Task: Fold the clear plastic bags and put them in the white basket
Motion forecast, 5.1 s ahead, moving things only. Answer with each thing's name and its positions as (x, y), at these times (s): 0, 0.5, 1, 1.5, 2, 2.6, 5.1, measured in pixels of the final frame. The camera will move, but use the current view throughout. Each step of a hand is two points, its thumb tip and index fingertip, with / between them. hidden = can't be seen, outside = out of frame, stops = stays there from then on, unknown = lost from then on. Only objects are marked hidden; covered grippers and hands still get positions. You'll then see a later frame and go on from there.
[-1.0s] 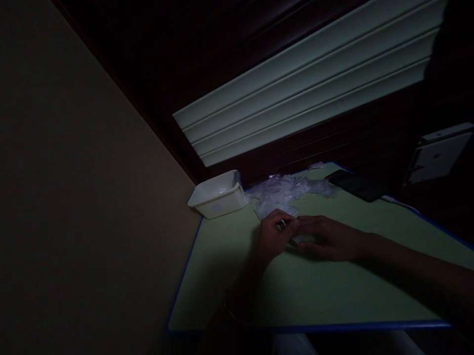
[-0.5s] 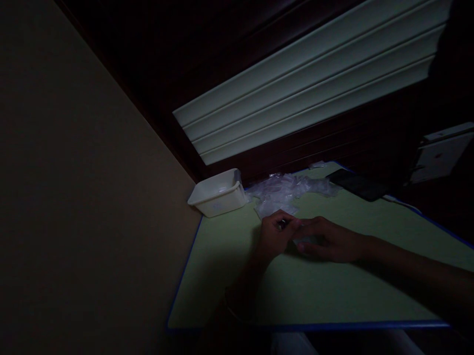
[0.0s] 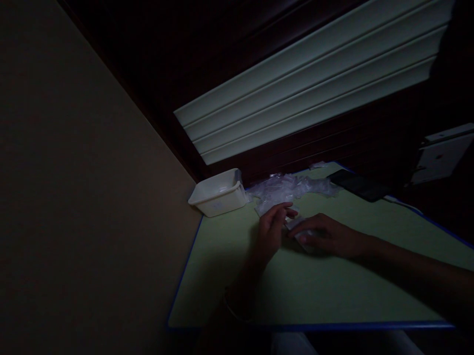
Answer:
small clear plastic bag: (299, 231) (303, 234) (303, 234) (298, 224) (291, 218) (292, 221) (295, 223)
left hand: (285, 209)/(293, 206) (292, 218)/(310, 209) (289, 216)/(308, 208) unknown
right hand: (300, 240)/(289, 239) (300, 230)/(287, 229) (300, 232)/(287, 230) (300, 235)/(289, 237) (299, 236)/(291, 241) (304, 226)/(291, 227) (301, 235)/(287, 237)

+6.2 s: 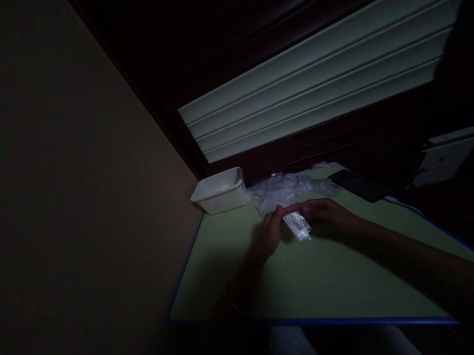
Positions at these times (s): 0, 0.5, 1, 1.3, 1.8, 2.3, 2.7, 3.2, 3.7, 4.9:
left hand: (279, 204)/(301, 206) (288, 208)/(306, 206) (293, 210)/(292, 214) (293, 211)/(292, 214) (293, 211)/(292, 214) (294, 212)/(294, 219) (294, 212)/(294, 218) (291, 214)/(292, 211) (296, 215)/(291, 204) (298, 220)/(297, 222)
right hand: (302, 207)/(294, 216) (299, 217)/(296, 221) (300, 207)/(303, 214) (299, 208)/(302, 214) (299, 209)/(305, 219) (298, 210)/(302, 219) (300, 209)/(301, 217) (302, 209)/(299, 210) (300, 210)/(300, 212) (296, 218)/(295, 220)

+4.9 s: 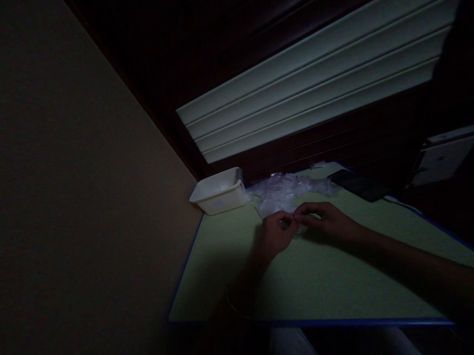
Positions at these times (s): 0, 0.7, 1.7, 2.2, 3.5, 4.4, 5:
small clear plastic bag: (298, 226) (303, 229) (300, 229) (299, 228) (295, 220) (296, 218) (290, 220)
left hand: (297, 220)/(296, 223) (301, 226)/(299, 227) (300, 223)/(295, 226) (298, 219)/(296, 219) (287, 209)/(285, 212) (292, 213)/(291, 216) (292, 217)/(294, 219)
right hand: (295, 219)/(294, 221) (300, 208)/(302, 219) (297, 220)/(300, 224) (297, 220)/(300, 225) (301, 205)/(301, 212) (299, 210)/(298, 215) (299, 218)/(298, 220)

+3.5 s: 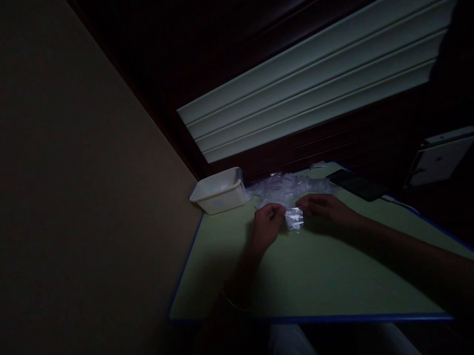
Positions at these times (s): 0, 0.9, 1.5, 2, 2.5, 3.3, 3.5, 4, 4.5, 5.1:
left hand: (286, 208)/(285, 211) (291, 212)/(290, 215) (292, 216)/(293, 217) (294, 219)/(297, 219) (297, 221)/(298, 218) (295, 218)/(296, 218) (296, 218)/(298, 217) (301, 221)/(303, 213) (301, 222)/(302, 211) (298, 225)/(298, 212)
right hand: (300, 204)/(301, 210) (298, 209)/(297, 214) (298, 217)/(297, 219) (299, 218)/(298, 221) (301, 217)/(300, 221) (302, 217)/(302, 221) (302, 218)/(301, 221) (303, 214)/(302, 217) (302, 213)/(300, 215) (298, 211)/(297, 216)

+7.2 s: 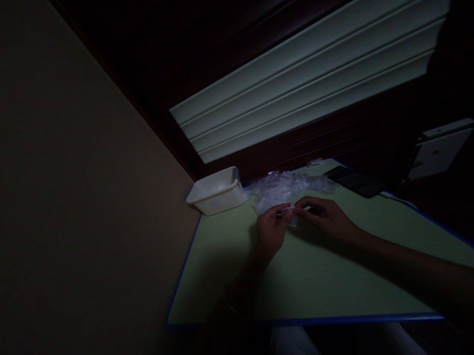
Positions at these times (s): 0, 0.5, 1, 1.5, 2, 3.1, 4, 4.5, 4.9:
left hand: (291, 211)/(290, 205) (292, 212)/(291, 209) (292, 212)/(292, 212) (288, 210)/(288, 211) (281, 207)/(281, 208) (285, 209)/(285, 209) (277, 206)/(277, 208) (286, 209)/(286, 211) (279, 206)/(279, 207)
right hand: (295, 210)/(295, 213) (295, 211)/(295, 214) (296, 210)/(298, 215) (292, 214)/(295, 220) (290, 223)/(292, 228) (296, 214)/(295, 214) (301, 207)/(298, 212) (298, 211)/(300, 218) (297, 207)/(294, 209)

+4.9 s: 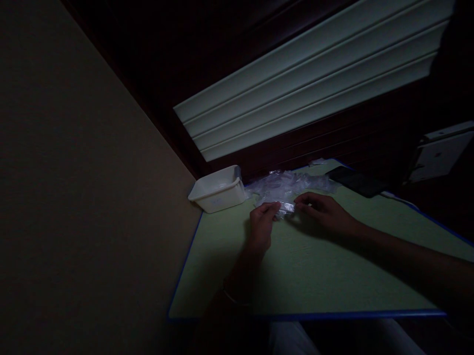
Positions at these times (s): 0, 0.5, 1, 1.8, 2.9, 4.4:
left hand: (280, 204)/(280, 206) (280, 203)/(282, 203) (287, 207)/(286, 207) (282, 203)/(283, 205) (283, 206)/(286, 210) (290, 211)/(289, 208)
right hand: (298, 205)/(295, 207) (287, 203)/(287, 209) (291, 206)/(292, 213) (291, 200)/(289, 202) (294, 199)/(293, 195) (291, 205)/(292, 212)

